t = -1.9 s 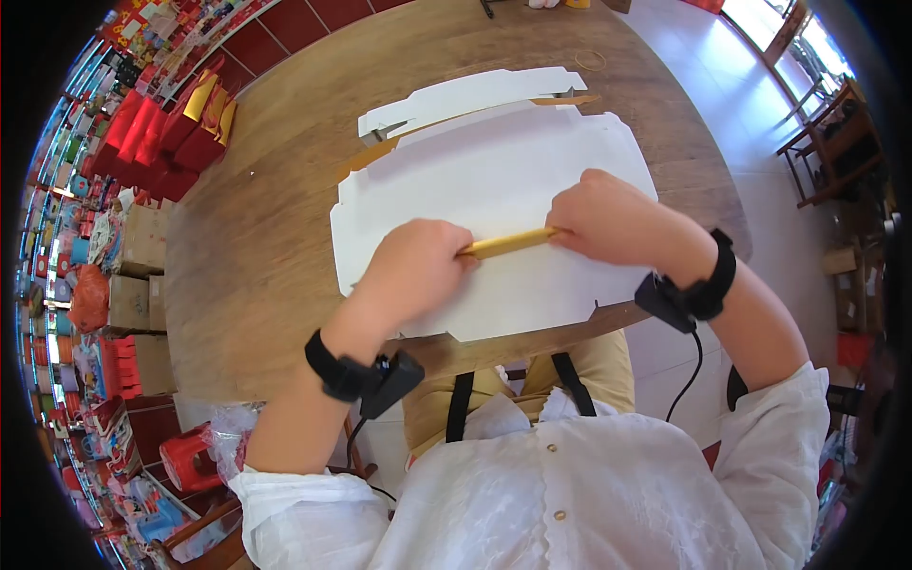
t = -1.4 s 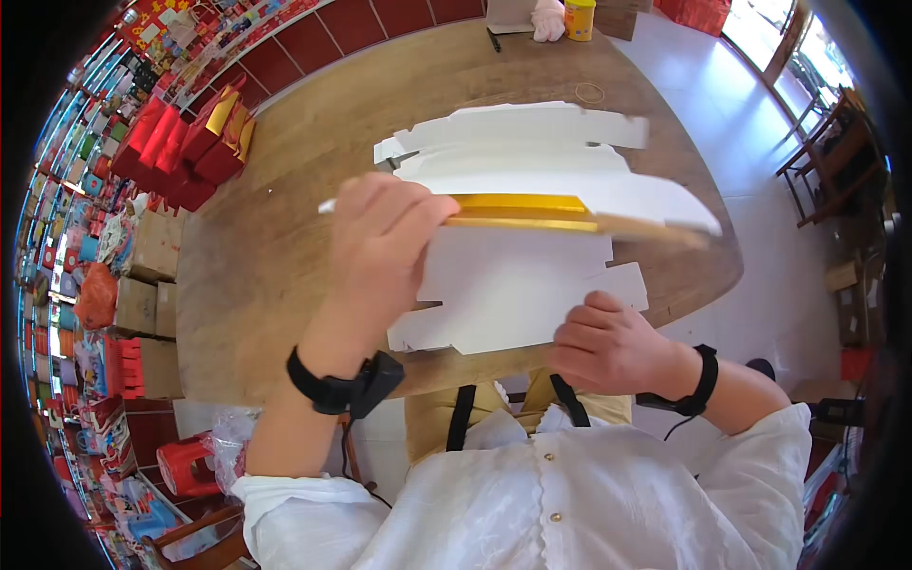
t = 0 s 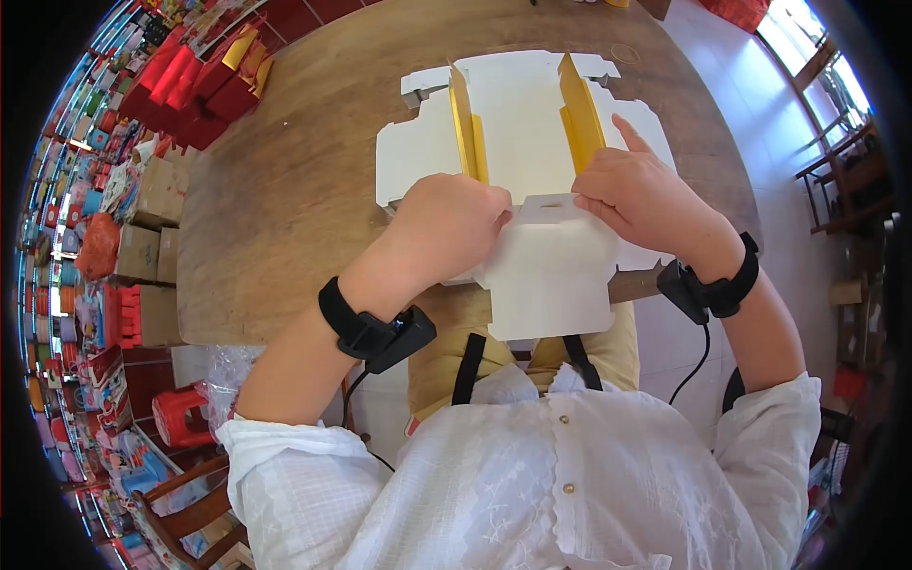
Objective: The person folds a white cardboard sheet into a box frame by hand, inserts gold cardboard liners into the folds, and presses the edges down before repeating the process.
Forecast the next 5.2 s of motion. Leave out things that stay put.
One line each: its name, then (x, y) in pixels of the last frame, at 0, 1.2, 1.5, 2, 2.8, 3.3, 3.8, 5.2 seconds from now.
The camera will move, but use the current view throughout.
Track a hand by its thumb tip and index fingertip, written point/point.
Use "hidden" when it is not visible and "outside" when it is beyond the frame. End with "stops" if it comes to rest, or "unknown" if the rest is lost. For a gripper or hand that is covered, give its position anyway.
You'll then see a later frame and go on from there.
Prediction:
gold and white cardboard box blank: (530, 157) (536, 170) (538, 166) (536, 168) (525, 160) (517, 150) (528, 138) (525, 161)
left hand: (500, 224)/(494, 223) (520, 225)/(496, 235) (523, 228)/(500, 234) (520, 226)/(496, 232) (448, 236)/(451, 203) (480, 255)/(484, 234) (501, 231)/(494, 203) (504, 226)/(498, 227)
right hand: (584, 202)/(592, 208) (611, 240)/(579, 203) (602, 235)/(589, 213) (601, 266)/(597, 239) (606, 239)/(571, 209) (601, 241)/(572, 212) (595, 225)/(584, 205) (585, 235)/(595, 219)

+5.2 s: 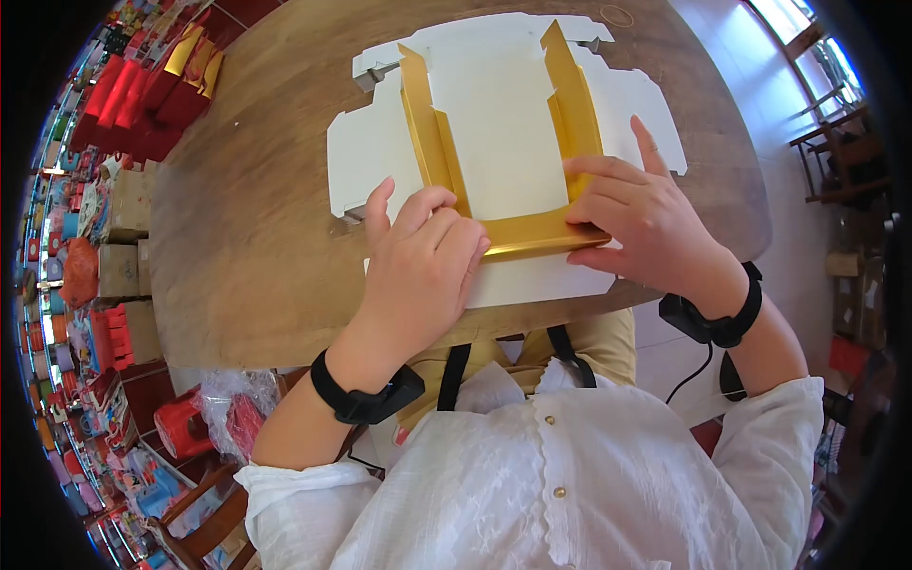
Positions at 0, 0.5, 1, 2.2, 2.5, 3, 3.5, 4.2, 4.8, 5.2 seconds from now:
gold and white cardboard box blank: (502, 157) (503, 146) (498, 146) (494, 156) (494, 161) (496, 161) (495, 165) (526, 79) (483, 156) (491, 217)
left hand: (479, 240)/(470, 243) (485, 268)/(470, 258) (464, 262)/(454, 265) (465, 258)/(456, 259) (460, 266)/(463, 254) (465, 274)/(466, 238) (463, 280)/(449, 249) (421, 293)/(413, 237) (481, 270)/(488, 198) (435, 334)/(429, 271)
right hand: (579, 245)/(591, 226) (589, 235)/(604, 239) (591, 228)/(600, 239) (582, 223)/(585, 226) (581, 226)/(581, 228) (595, 246)/(592, 206) (593, 251)/(596, 213) (574, 159)/(561, 135) (622, 119)/(598, 74) (653, 306)/(610, 270)

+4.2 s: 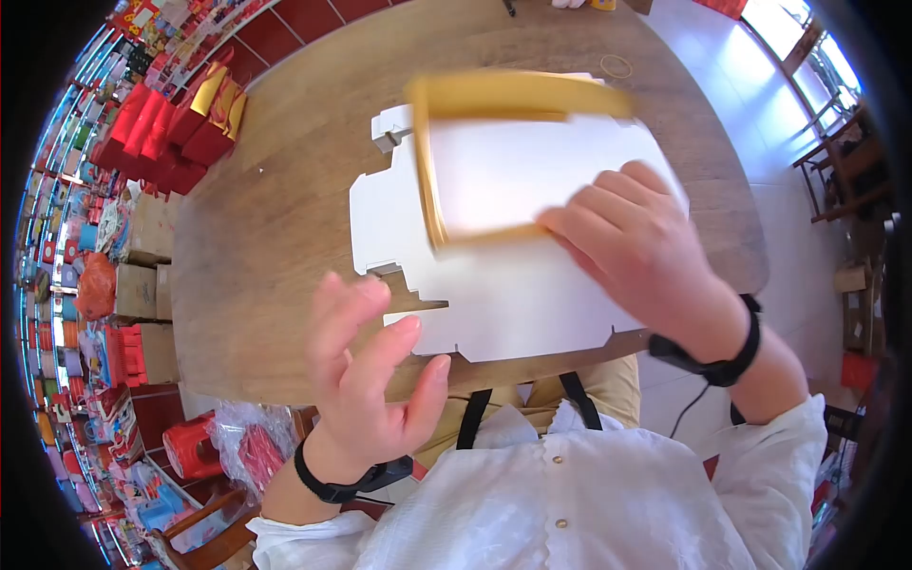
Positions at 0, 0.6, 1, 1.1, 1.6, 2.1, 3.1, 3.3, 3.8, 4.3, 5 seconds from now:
gold and white cardboard box blank: (527, 164) (492, 227) (498, 287) (497, 286) (494, 268) (483, 244) (476, 234) (475, 232) (480, 229) (476, 231) (463, 242)
left hand: (438, 354)/(433, 316) (490, 330)/(495, 269) (449, 384)/(444, 331) (449, 383)/(445, 328) (462, 337)/(444, 328) (450, 310)/(446, 306) (465, 317)/(454, 320) (466, 315)/(454, 319) (467, 316)/(452, 319) (464, 314)/(448, 317) (421, 361)/(405, 326)
right hand: (569, 235)/(557, 216) (618, 185)/(596, 141) (640, 359)/(601, 330) (629, 337)/(594, 310) (614, 307)/(581, 288) (555, 296)/(562, 291) (568, 284)/(557, 277) (590, 295)/(558, 282) (576, 297)/(568, 283) (577, 313)/(551, 287) (570, 309)/(509, 298)

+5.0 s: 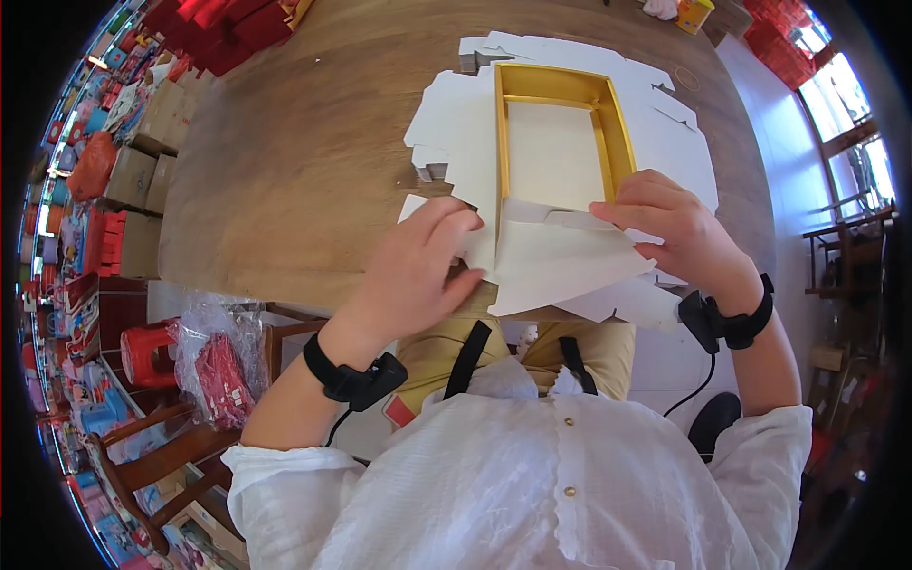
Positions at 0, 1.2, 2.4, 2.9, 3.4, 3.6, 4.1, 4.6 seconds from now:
gold and white cardboard box blank: (556, 154) (570, 170) (567, 160) (562, 165) (561, 164) (553, 164) stops
left hand: (470, 266)/(475, 217) (522, 248)/(516, 229) (530, 236)/(534, 213) (532, 250)/(524, 227) (509, 230)/(501, 234) (507, 237)/(498, 242) (495, 239)/(499, 231) (501, 246)/(508, 235)
right hand: (632, 250)/(594, 214) (632, 250)/(631, 229) (609, 265)/(622, 222) (617, 265)/(627, 241) (620, 247)/(627, 244) (626, 237)/(632, 235) (615, 235)/(616, 233) (614, 239)/(613, 228)

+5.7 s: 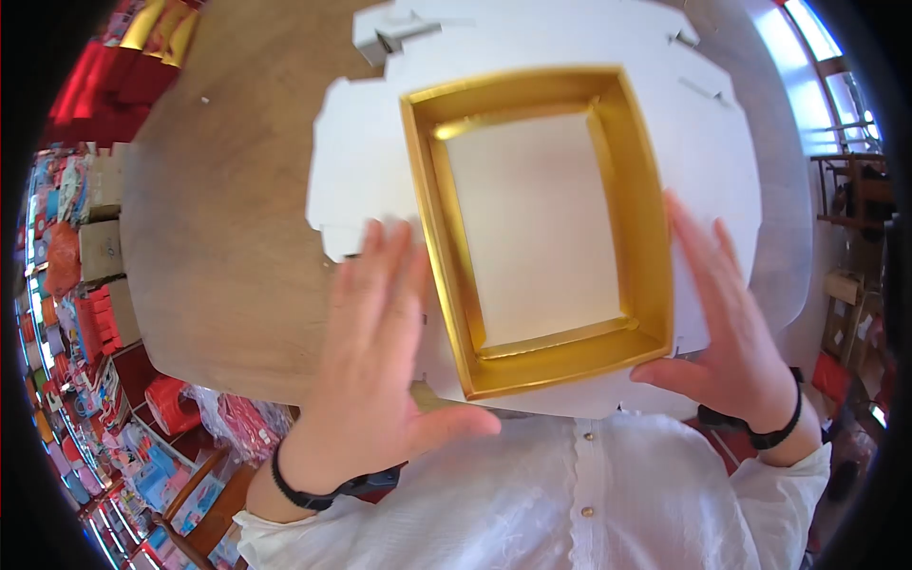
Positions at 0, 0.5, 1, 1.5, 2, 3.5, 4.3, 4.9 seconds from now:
gold and white cardboard box blank: (539, 231) (445, 208) (181, 186) (170, 200) stops
gold and white cardboard box blank: (691, 157) (691, 157) (691, 157) (691, 157) (577, 173) (552, 163) (572, 165) (566, 125)
left hand: (501, 427)/(412, 239) (265, 354)/(248, 254) (143, 245)/(161, 243) (457, 417)/(468, 358) (502, 346)/(480, 335) (534, 365)/(556, 320) (528, 333)/(553, 300) (527, 255)/(505, 186)
right hand: (632, 377)/(667, 212) (609, 473)/(660, 378) (638, 428)/(656, 360) (612, 391)/(603, 350) (677, 344)/(683, 312) (656, 289)/(692, 289) (646, 339)/(655, 314) (653, 250)/(671, 193)

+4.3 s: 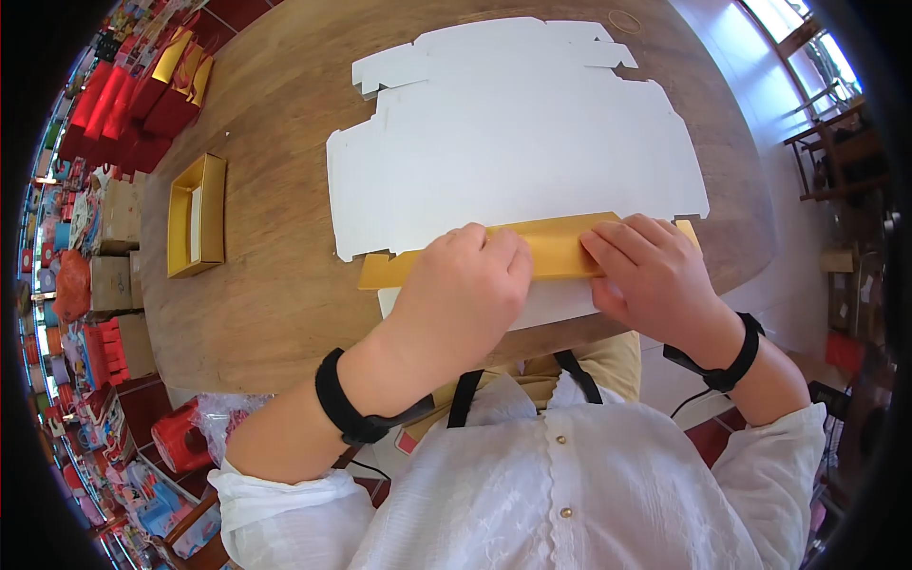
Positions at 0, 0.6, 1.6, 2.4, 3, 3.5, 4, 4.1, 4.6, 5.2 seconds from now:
gold and white cardboard box blank: (516, 157) (513, 133) (510, 157) (518, 154) (495, 140) (497, 142) (496, 145) (496, 145) (508, 147) (576, 151)
smartphone: hidden hidden (411, 444) (340, 467) (248, 458) (257, 490) (265, 478) (267, 478) (250, 440) hidden
left hand: (492, 278)/(507, 247) (485, 221)/(459, 167) (427, 447)/(406, 423) (340, 500)/(313, 466) (234, 454)/(215, 468) (225, 462)/(228, 509) (232, 449)/(233, 498) (234, 449)/(232, 497) (276, 457)/(253, 435) (439, 456)/(404, 432)
right hand: (599, 277)/(598, 249) (589, 205)/(591, 155) (644, 277)/(648, 221) (649, 269)/(647, 225) (649, 258)/(637, 215) (645, 252)/(634, 206) (645, 249)/(636, 204) (645, 250)/(635, 204) (660, 259)/(655, 216) (704, 288)/(709, 241)

